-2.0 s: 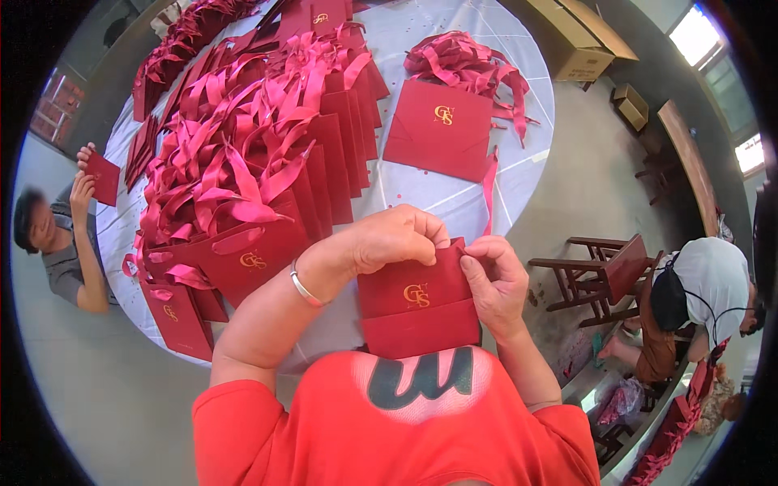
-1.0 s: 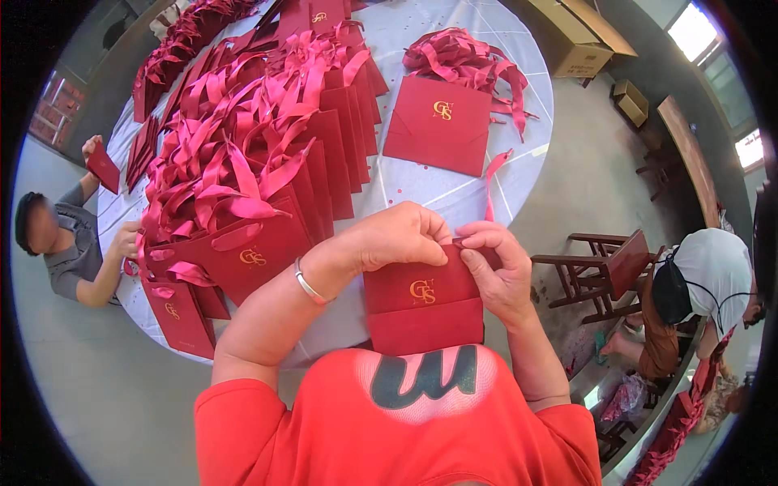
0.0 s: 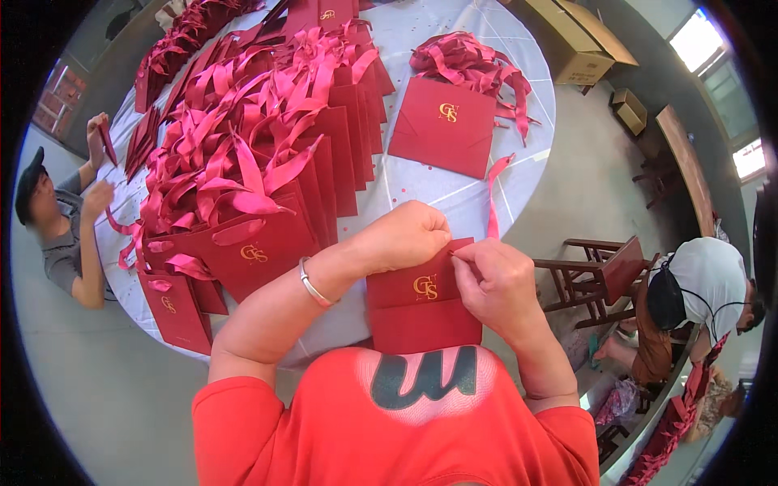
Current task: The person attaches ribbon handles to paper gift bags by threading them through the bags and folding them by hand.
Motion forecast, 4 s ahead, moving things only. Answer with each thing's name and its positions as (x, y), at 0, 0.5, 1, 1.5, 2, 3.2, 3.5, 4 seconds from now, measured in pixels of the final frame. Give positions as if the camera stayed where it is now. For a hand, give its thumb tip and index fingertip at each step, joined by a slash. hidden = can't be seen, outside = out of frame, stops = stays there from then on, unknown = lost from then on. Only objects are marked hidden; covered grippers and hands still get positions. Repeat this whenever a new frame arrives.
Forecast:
red paper gift bag with gold logo: (424, 295) (422, 301) (428, 308) (430, 304) (426, 303) (424, 303) (423, 301) (444, 297)
pink satin ribbon: (492, 216) (490, 196) (487, 275) (477, 250) (477, 263) (464, 279) (466, 274) (490, 272)
left hand: (446, 236)/(443, 247) (441, 257)/(449, 257) (452, 276)/(449, 265) (445, 267)/(445, 258) (445, 260)/(438, 253) (444, 256)/(439, 250) (426, 253)/(432, 248) (414, 253)/(430, 253)
right hand: (460, 260)/(464, 258) (463, 259)/(470, 253) (465, 267)/(447, 257) (466, 170)/(470, 163) (503, 275)/(513, 263) (506, 312)/(514, 299) (469, 257)/(466, 244) (485, 249)/(484, 242)

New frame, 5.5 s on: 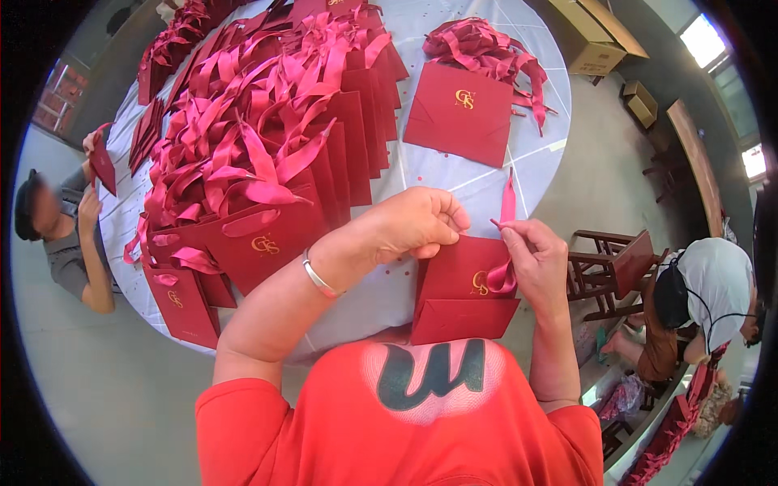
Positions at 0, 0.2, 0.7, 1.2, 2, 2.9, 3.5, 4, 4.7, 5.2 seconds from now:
pink satin ribbon: (502, 267) (498, 272) (502, 277) (498, 279) (497, 280) (508, 216) (506, 204) (506, 213) stops
left hand: (456, 238)/(464, 229) (459, 245)/(469, 239) (453, 246)/(459, 248) (449, 243)/(460, 247) (443, 241)/(451, 248) (443, 244)/(450, 247) (445, 251)/(452, 248) (455, 268)/(462, 260) (453, 264)/(461, 254) (448, 262)/(457, 256)
right hand: (508, 230)/(507, 228) (503, 233)/(502, 229) (515, 234)/(517, 228) (483, 248)/(486, 240) (493, 256)/(494, 247) (469, 265)/(472, 263) (471, 252)/(474, 246) (483, 254)/(486, 247) (480, 269)/(485, 265) (468, 263)/(471, 258)

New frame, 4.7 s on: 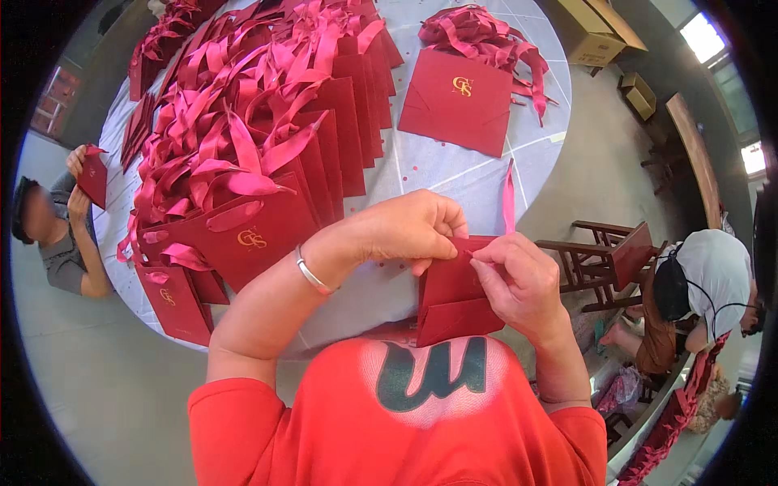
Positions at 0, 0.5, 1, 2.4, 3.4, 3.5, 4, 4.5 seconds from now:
red paper gift bag with gold logo: (463, 289) (459, 292) (464, 288) (465, 285) (590, 202) (549, 189) (453, 210) (437, 221)
pink satin ribbon: (509, 207) (509, 204) (488, 282) (475, 242) (597, 154) (564, 107) (459, 124) (451, 138)
left hand: (452, 256)/(460, 246) (447, 254)/(455, 248) (455, 264)/(460, 259) (434, 241)/(439, 219) (437, 204)/(433, 198) (429, 205)/(425, 201) (390, 184)/(385, 178) (442, 206)/(428, 191)
right hand: (480, 262)/(485, 258) (468, 255)/(471, 250) (482, 239)/(482, 234) (513, 228)/(515, 239) (615, 221)/(622, 208) (575, 204)/(581, 186) (470, 203)/(504, 175) (532, 172)/(535, 160)

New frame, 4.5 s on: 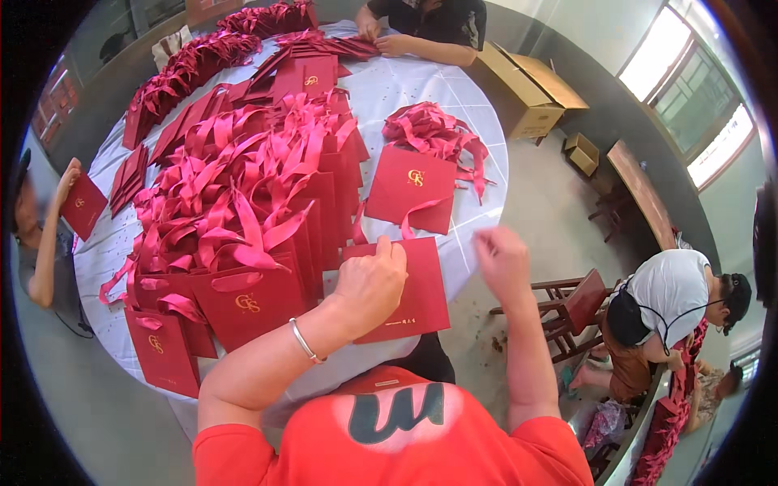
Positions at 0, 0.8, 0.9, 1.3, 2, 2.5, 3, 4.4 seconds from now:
red paper gift bag with gold logo: (399, 289) (396, 294) (395, 299) (396, 329) (396, 335) (398, 335) stops
pink satin ribbon: (408, 221) (409, 224) (410, 226) (411, 242) (409, 250) stops
pink satin ribbon: hidden (472, 225) (472, 239) (468, 250) (466, 255) (467, 257) stops
left hand: (402, 277)/(391, 265) (403, 279)/(395, 260) (403, 279)/(397, 256) (404, 287)/(397, 278) (397, 288)/(399, 284) (408, 291)/(411, 294) stops
right hand: (475, 243)/(477, 233) (428, 292)/(426, 281) (419, 299)/(422, 287) (429, 309)/(435, 299) (435, 295)/(438, 284) (432, 309)/(437, 302) (432, 304)/(438, 296) (420, 298)/(424, 294)

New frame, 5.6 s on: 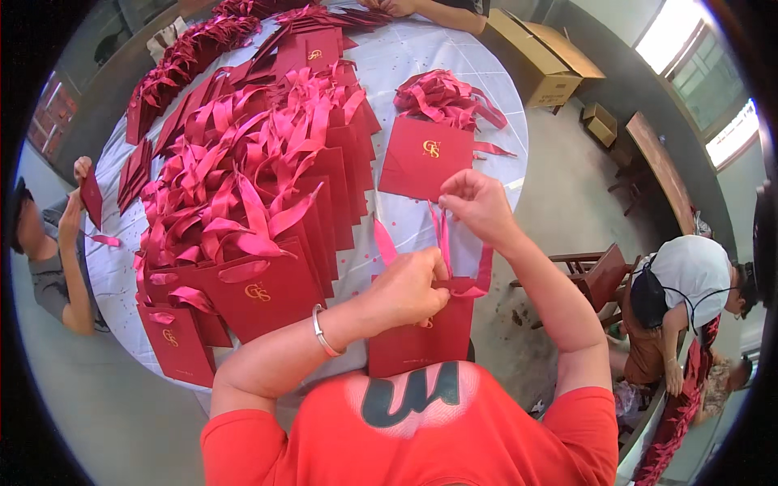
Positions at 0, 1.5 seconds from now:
pink satin ribbon: (474, 282) (446, 277)
right hand: (441, 201)/(443, 193) (474, 282)/(462, 268)

